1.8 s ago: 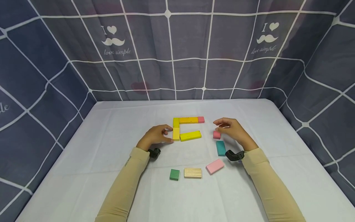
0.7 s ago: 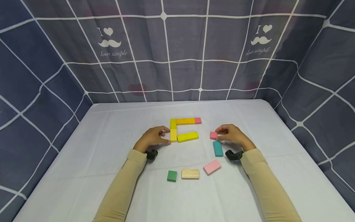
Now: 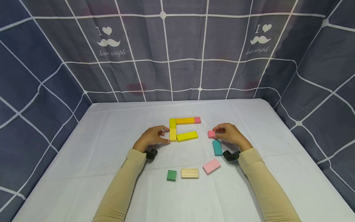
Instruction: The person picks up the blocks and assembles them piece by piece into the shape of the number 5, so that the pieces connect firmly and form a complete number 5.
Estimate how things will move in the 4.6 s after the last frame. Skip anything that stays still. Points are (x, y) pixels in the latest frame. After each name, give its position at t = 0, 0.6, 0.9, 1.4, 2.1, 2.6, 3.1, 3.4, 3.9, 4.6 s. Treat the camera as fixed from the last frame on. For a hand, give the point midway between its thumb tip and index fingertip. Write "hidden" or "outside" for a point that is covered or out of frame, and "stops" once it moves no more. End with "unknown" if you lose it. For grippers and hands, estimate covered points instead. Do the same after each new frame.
small pink square block: (211, 134) (209, 134) (207, 134) (204, 135) (201, 135) stops
right hand: (214, 134) (211, 134) (209, 135) (206, 135) (203, 136) (203, 137) (203, 137) (203, 136) (205, 131) (212, 132)

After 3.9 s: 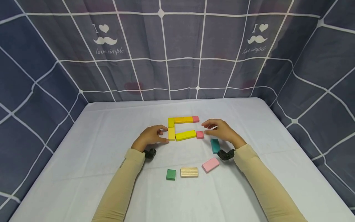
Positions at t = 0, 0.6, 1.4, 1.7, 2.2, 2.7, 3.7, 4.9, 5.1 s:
teal rectangular block: (215, 146) (215, 146) (215, 146) (215, 146) (215, 146) (215, 146) (211, 146) (204, 146) (203, 146)
left hand: (166, 137) (164, 134) (165, 143) (167, 154) (168, 172) (167, 176) (166, 178) unknown
right hand: (203, 129) (210, 130) (217, 138) (218, 142) (218, 146) (218, 147) (214, 147) (206, 147) (206, 147)

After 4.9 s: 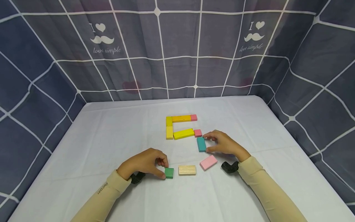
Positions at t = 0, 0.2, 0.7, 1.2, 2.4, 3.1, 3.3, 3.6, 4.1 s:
right hand: (204, 146) (204, 145) (203, 145) (203, 144) (206, 147) (213, 161) (213, 161) (210, 159) (207, 158)

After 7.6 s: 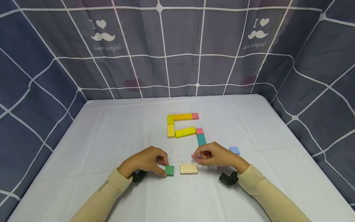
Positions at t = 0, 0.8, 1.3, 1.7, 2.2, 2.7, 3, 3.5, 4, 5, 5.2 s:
right hand: (195, 163) (204, 156) (204, 156) (204, 156) (204, 155) (200, 159) (197, 165) (195, 171) (193, 170) (192, 166) (192, 165)

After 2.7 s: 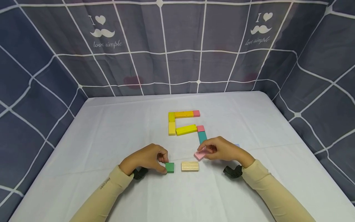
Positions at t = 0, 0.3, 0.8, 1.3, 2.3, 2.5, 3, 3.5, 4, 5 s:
striped natural wood block: (190, 166) (190, 166) (190, 166) (189, 166) (187, 162) stops
green square block: (170, 167) (170, 167) (170, 168) (170, 167) (170, 167) (170, 167) (170, 167) (171, 162) (173, 159) (174, 160)
left hand: (163, 171) (163, 171) (163, 172) (163, 171) (164, 171) (163, 171) (164, 171) (166, 165) (168, 162) (169, 163)
right hand: (201, 157) (198, 162) (196, 169) (194, 167) (193, 163) (193, 163) unknown

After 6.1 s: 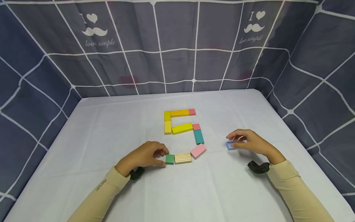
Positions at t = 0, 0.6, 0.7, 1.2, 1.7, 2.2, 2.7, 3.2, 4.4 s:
light blue square block: (231, 146) (231, 145) (231, 145) (229, 145) (225, 145) (220, 144) (215, 143) (208, 142) (195, 143)
right hand: (230, 143) (232, 146) (232, 147) (231, 147) (226, 146) (221, 146) (216, 145) (209, 144) (196, 145)

